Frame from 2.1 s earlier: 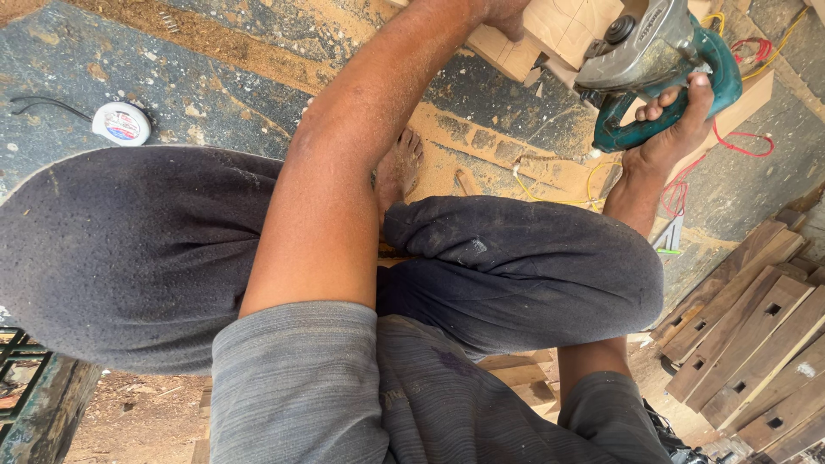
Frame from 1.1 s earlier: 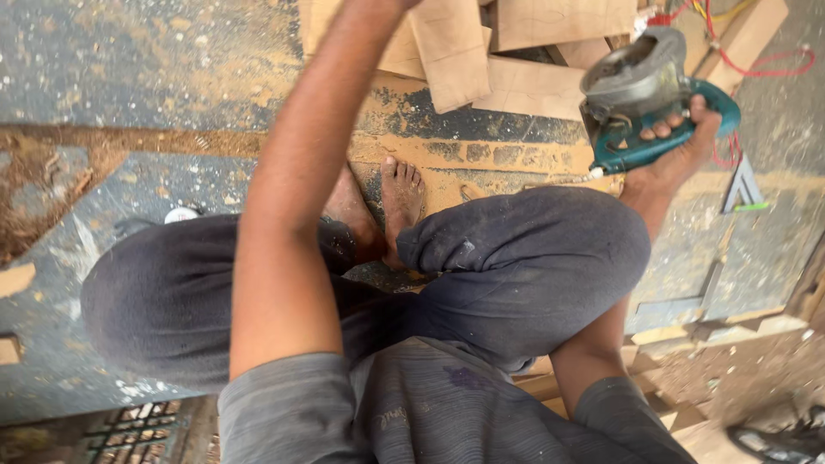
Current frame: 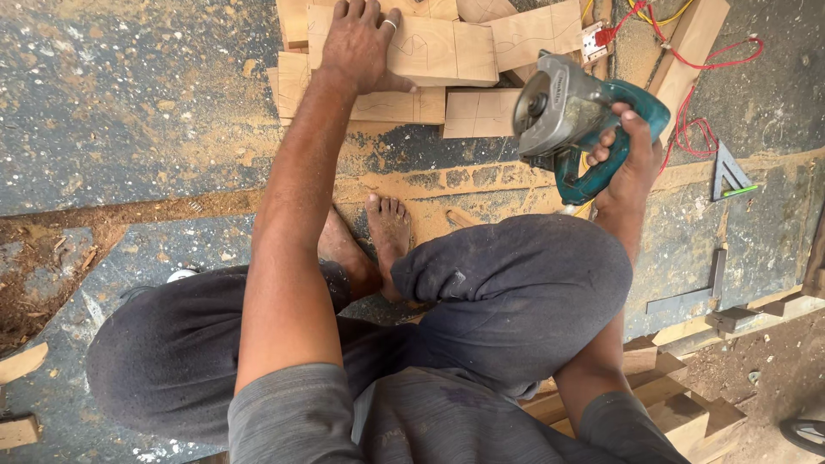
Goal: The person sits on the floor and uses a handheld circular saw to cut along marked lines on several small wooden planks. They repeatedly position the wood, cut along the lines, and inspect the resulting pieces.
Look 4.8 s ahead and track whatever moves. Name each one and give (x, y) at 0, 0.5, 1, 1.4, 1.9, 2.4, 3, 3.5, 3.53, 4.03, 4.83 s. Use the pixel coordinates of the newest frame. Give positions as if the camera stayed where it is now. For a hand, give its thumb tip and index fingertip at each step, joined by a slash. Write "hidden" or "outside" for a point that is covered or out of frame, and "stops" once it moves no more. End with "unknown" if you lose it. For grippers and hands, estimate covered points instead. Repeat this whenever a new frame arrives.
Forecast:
teal and silver circular saw: (583, 124) (537, 130) (534, 125) (531, 123) (519, 110) (518, 90) (521, 72) (521, 52) (522, 52) (609, 97) (663, 269)
wooden plank with squiggle marking: (402, 49) (397, 55) (396, 55) (395, 57) (390, 61) (385, 57) (384, 55) (379, 54) (379, 54) (396, 50) (489, 80)
left hand: (414, 101)/(390, 14) (414, 102)/(391, 19) (413, 103)/(390, 29) (414, 104)/(392, 30) (413, 106)/(396, 25) (410, 105)/(397, 22) (409, 107)/(398, 22) (404, 112)/(393, 27) (404, 112)/(393, 27) (395, 112)/(383, 25) (160, 92)/(111, 9)
right hand: (628, 115)/(618, 108) (575, 117)/(571, 111) (575, 113)/(571, 106) (575, 111)/(573, 107) (571, 101)/(574, 100) (570, 77)/(571, 70) (570, 54)/(572, 51) (567, 33)/(564, 30) (567, 32)/(564, 28) (644, 115)/(642, 108) (616, 287)/(617, 284)

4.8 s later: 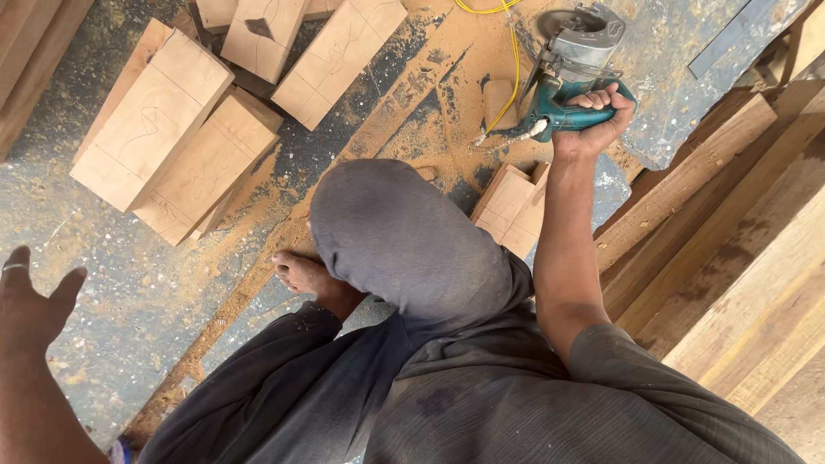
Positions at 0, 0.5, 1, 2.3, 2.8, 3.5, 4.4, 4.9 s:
teal and silver circular saw: (577, 75) (580, 81) (603, 105) stops
wooden plank with squiggle marking: (152, 120) (152, 120) (152, 120) (152, 120) (140, 90) (160, 96) (160, 96) (172, 94)
wooden plank with straight pencil lines: (340, 57) (340, 57) (340, 57) (340, 57) (380, 47) (390, 91) (249, 132) (239, 127)
small wooden marking gauge: (424, 173) (424, 173) (424, 173) (374, 127) (374, 21) (426, 67) (272, 156) (309, 28)
left hand: (85, 274)/(19, 257) (110, 299)/(56, 286) (146, 310)/(101, 292) (199, 207)/(161, 176) (209, 139)/(145, 85) (268, 177)/(236, 109) (135, 156)/(89, 149) (171, 156)/(103, 153)
right hand: (619, 91)/(618, 87) (659, 97)/(634, 92) (677, 170)/(655, 171) (365, 137)/(375, 132) (380, 54)/(366, 11) (409, 106)/(423, 64) (277, 160)/(260, 142) (274, 62)/(285, 57)

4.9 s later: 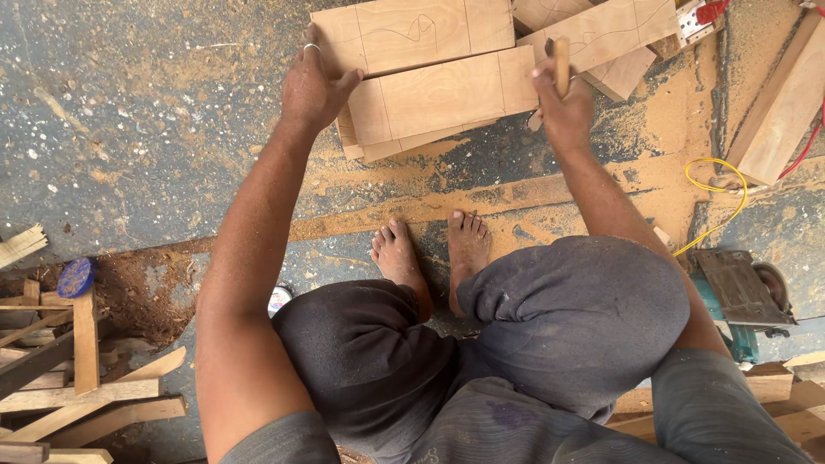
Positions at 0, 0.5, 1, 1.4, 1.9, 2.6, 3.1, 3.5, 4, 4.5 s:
wooden plank with straight pencil lines: (443, 97) (411, 103) stops
long wooden plank with dark notch: (603, 32) (603, 32) outside (647, 17) (651, 159) (552, 100) (506, 156) (491, 190) (627, 265) (618, 220)
small wooden marking gauge: (561, 67) (588, 63) (614, 56) (631, 72) (575, 78) hidden hidden (542, 99) (583, 138) (614, 168)
left hand: (360, 75)/(303, 28) (360, 84)/(313, 38) (344, 68)/(302, 32) (383, 34)/outside (502, 162)/(478, 99) (473, 146)/(465, 143) (474, 144)/(454, 124) (478, 119)/(468, 77) (445, 98)/(436, 60) (435, 102)/(431, 69)
right hand: (526, 75)/(530, 75) (562, 67)/(563, 76) (574, 60)/(582, 74) (585, 87)/(575, 75) (547, 83)/(508, 69) (543, 87)/(518, 66) (536, 79)/(507, 59) (530, 80)/(501, 72) (579, 88)/(583, 47) (599, 85)/(618, 66)

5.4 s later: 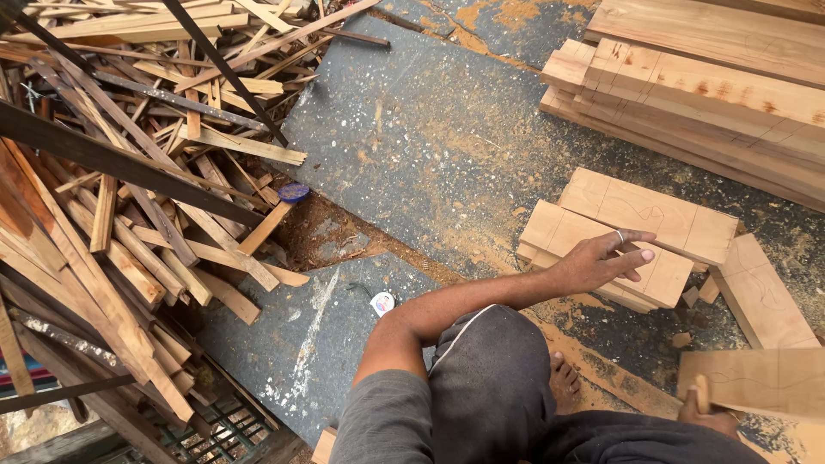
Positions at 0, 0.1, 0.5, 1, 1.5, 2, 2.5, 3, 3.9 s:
long wooden plank with dark notch: (757, 383) (761, 404) (786, 337) (643, 272) (627, 259) (673, 260) (710, 261) (672, 248) (659, 267)
small wooden marking gauge: (701, 394) (718, 413) (786, 410) (795, 375) (677, 342) (729, 356) (722, 334) (783, 346) (672, 307)
left hand: (647, 260)/(653, 243) (657, 266)/(664, 248) (658, 308)/(678, 256) (645, 209)/(681, 217) (642, 205)/(677, 230) (639, 202)/(668, 217) (691, 252)/(676, 240) (657, 260)/(655, 253) (657, 344)/(642, 264)
right hand: (695, 386)/(723, 399) (697, 389)/(708, 401) (807, 385)/(773, 370) (760, 367)/(737, 358) (652, 367)/(650, 350) (729, 356)/(654, 336) (703, 328)/(692, 308) (736, 340)/(741, 325) (683, 326)/(684, 308)

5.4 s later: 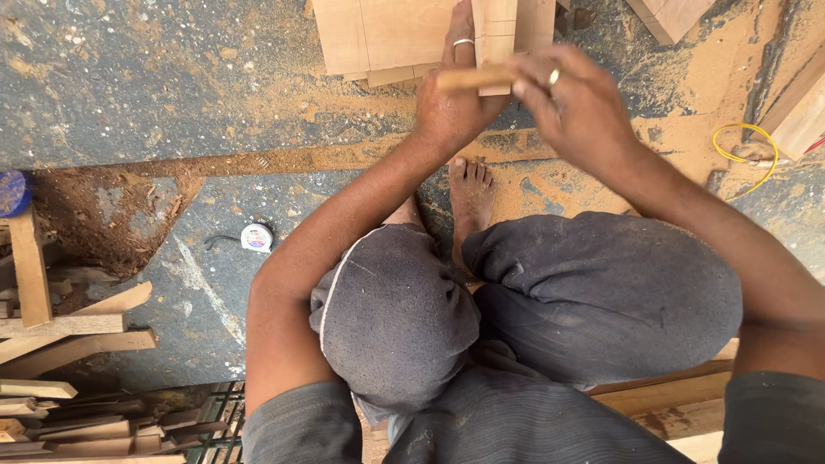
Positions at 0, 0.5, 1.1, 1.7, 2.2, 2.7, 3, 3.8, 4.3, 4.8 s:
long wooden plank with dark notch: (495, 36) (498, 37) (493, 9) outside outside outside outside outside outside (478, 12)
small wooden marking gauge: (480, 79) (486, 48) outside outside outside outside outside outside (614, 88) (639, 41)
left hand: (504, 86)/(469, 12) (507, 92)/(465, 21) (531, 51)/outside (528, 4)/outside (521, 1)/outside (516, 7)/outside (522, 2)/outside (538, 22)/outside (508, 94)/(473, 53) (522, 116)/(471, 72)
right hand: (517, 75)/(515, 52) (530, 51)/(530, 36) outside outside outside outside outside outside (577, 46)/(553, 1) (674, 3)/(638, 28)

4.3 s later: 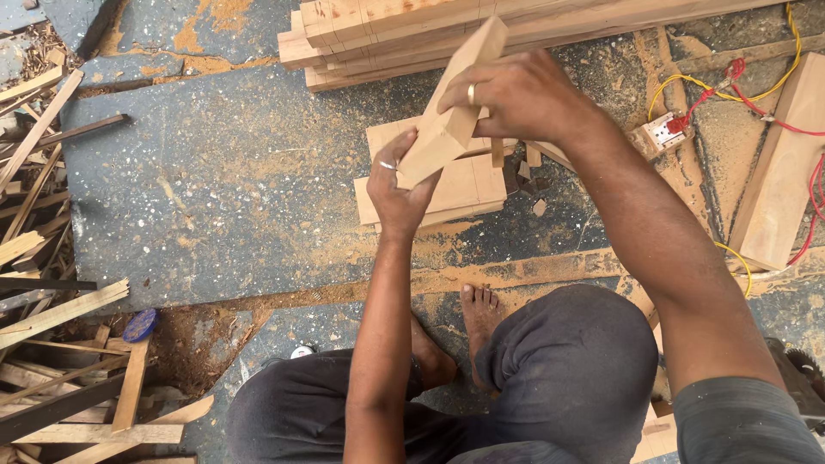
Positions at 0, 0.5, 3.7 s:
long wooden plank with dark notch: (451, 103) (430, 130) (461, 127)
small wooden marking gauge: (498, 150) (527, 135) hidden
left hand: (440, 161)/(411, 137) (471, 190)/(431, 164) (477, 139)/(437, 90)
right hand: (473, 131)/(448, 108) (537, 112)/(526, 129) unknown

